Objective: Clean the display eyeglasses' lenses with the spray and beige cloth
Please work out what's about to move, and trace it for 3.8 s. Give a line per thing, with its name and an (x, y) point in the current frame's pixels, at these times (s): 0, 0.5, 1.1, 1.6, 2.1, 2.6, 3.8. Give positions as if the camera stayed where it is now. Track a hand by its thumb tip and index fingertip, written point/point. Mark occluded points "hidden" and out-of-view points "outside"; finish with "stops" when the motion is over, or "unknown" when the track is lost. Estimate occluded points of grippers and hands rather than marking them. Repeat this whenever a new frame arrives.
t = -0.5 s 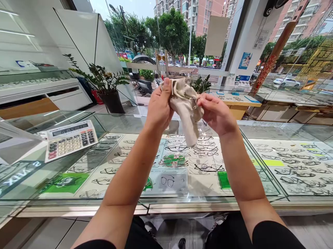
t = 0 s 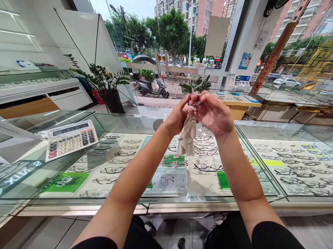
beige cleaning cloth: (188, 134) (181, 142) (180, 142) (181, 141) (181, 141) (181, 141) (168, 100)
thin silver eyeglasses with dark temple tips: (195, 106) (187, 114) (187, 115) (187, 116) (187, 116) (187, 116) (194, 94)
left hand: (193, 95)/(195, 107) (188, 108)/(185, 119) (202, 124)/(186, 122) (206, 121)/(189, 124) (199, 113)/(192, 123) (196, 117)/(192, 124) (197, 110)/(183, 83)
right hand: (203, 94)/(202, 103) (193, 108)/(193, 114) (191, 110)/(189, 117) (192, 112)/(191, 120) (192, 111)/(190, 120) (192, 111)/(190, 120) (218, 89)/(211, 98)

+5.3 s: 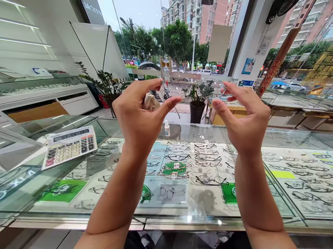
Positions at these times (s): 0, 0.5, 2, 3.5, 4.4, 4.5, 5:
beige cleaning cloth: (150, 102) (152, 102) (152, 103) (153, 102) (161, 111) (162, 112) (157, 104)
right hand: (214, 102)/(219, 84) (215, 100)/(220, 81) (212, 103)/(215, 84) (209, 104)/(211, 86) (214, 99)/(222, 80) (215, 100)/(221, 81) (212, 102)/(215, 84)

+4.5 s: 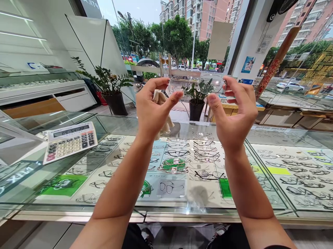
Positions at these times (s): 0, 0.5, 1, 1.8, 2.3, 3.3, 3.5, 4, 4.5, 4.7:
beige cleaning cloth: (162, 107) (158, 100) (159, 100) (160, 100) (161, 102) (166, 105) (166, 105) (166, 107) stops
thin silver eyeglasses with dark temple tips: (196, 84) (191, 86) (192, 86) (192, 77) (191, 78) (198, 85) (198, 85) (199, 87) (198, 90) (197, 90)
left hand: (183, 95)/(171, 82) (187, 93)/(165, 79) (187, 93)/(165, 79) (184, 92)/(161, 68) (184, 96)/(157, 69) (190, 99)/(166, 75) (193, 103)/(167, 77) (193, 106)/(169, 80) (191, 106)/(169, 78) (189, 104)/(168, 77)
right hand: (214, 96)/(220, 78) (211, 98)/(215, 81) (212, 98)/(216, 80) (210, 96)/(221, 71) (217, 95)/(220, 75) (233, 90)/(224, 82) (233, 88)/(229, 85) (234, 85)/(227, 85) (232, 86)/(226, 87) (230, 87)/(225, 88)

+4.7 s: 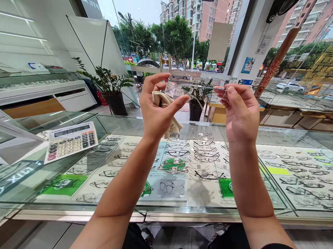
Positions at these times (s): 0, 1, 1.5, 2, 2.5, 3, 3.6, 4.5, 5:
beige cleaning cloth: (166, 108) (166, 108) (166, 108) (166, 108) (166, 108) (166, 108) (167, 108) (170, 114) (180, 143)
left hand: (189, 104)/(169, 78) (190, 101)/(167, 79) (189, 101)/(166, 79) (190, 100)/(168, 79) (192, 101)/(169, 79) (190, 99)/(167, 76) (194, 101)/(168, 76) (186, 93)/(172, 79) (197, 95)/(201, 112)
right hand: (229, 87)/(225, 88) (226, 88)/(220, 91) (225, 88)/(221, 92) (227, 88)/(221, 91) (226, 87)/(220, 93) (224, 87)/(215, 96) (225, 88)/(218, 95) (228, 87)/(221, 91) (204, 103)/(205, 101)

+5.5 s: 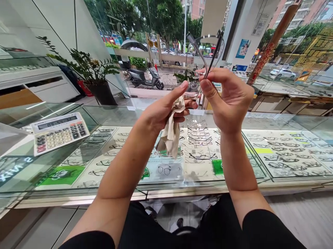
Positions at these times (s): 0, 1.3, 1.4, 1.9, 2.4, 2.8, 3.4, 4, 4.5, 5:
beige cleaning cloth: (172, 129) (152, 130) (153, 130) (154, 131) (155, 132) (157, 124) (159, 123) (164, 121) (166, 116) (167, 115)
thin silver eyeglasses with dark temple tips: (206, 61) (198, 141) (198, 142) (197, 139) hidden hidden hidden hidden hidden hidden
rose-gold eyeglasses with white tag: hidden hidden hidden hidden hidden (198, 138) (198, 133) (191, 100) (190, 82) (195, 84)
left hand: (189, 77)/(189, 100) (163, 117)/(159, 122) (163, 117)/(160, 122) (165, 117)/(161, 123) (165, 118)/(162, 123) (166, 120)/(163, 124) (167, 121)/(164, 123) (191, 92)/(185, 98) (191, 88)/(184, 95) (190, 92)/(183, 95)
right hand: (202, 82)/(201, 83) (205, 146)/(204, 148) (205, 146)/(204, 149) (205, 148)/(204, 151) (204, 147)/(204, 149) (202, 142)/(202, 145) (203, 137)/(203, 139) (200, 95)/(195, 97) (196, 89)/(192, 88) (195, 88)/(196, 93)

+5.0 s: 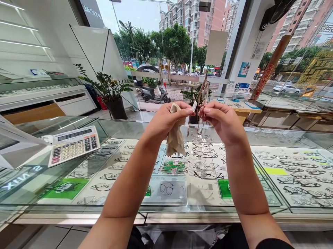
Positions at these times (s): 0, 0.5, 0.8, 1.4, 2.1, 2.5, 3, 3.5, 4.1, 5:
beige cleaning cloth: (175, 133) (161, 132) (164, 128) (189, 124) (181, 123) (176, 122) (152, 134) (157, 133) (163, 132) (171, 138)
rose-gold eyeglasses with white tag: (201, 105) (203, 121) (208, 111) (206, 107) (214, 104) (223, 95) (224, 92) (222, 94) (220, 96) (193, 116)
small clear spray bottle: (168, 129) (168, 129) (168, 129) (168, 129) (168, 129) (168, 129) (168, 129) (167, 129) (160, 110) (176, 112)
left hand: (197, 112)/(191, 114) (168, 111)/(163, 115) (167, 93)/(163, 102) (199, 122)/(206, 116) (200, 116)/(196, 119) (195, 115)/(188, 112) (160, 126)/(158, 127) (170, 127)/(163, 124) (168, 115)/(165, 113) (171, 91)/(176, 121)
right hand: (202, 110)/(202, 113) (203, 124)/(208, 126) (208, 112)/(213, 113) (211, 106)/(216, 109) (218, 99)/(218, 105) (225, 94)/(220, 96) (226, 92)/(217, 96) (225, 94)/(218, 97) (224, 95)/(220, 99) (190, 115)/(193, 118)

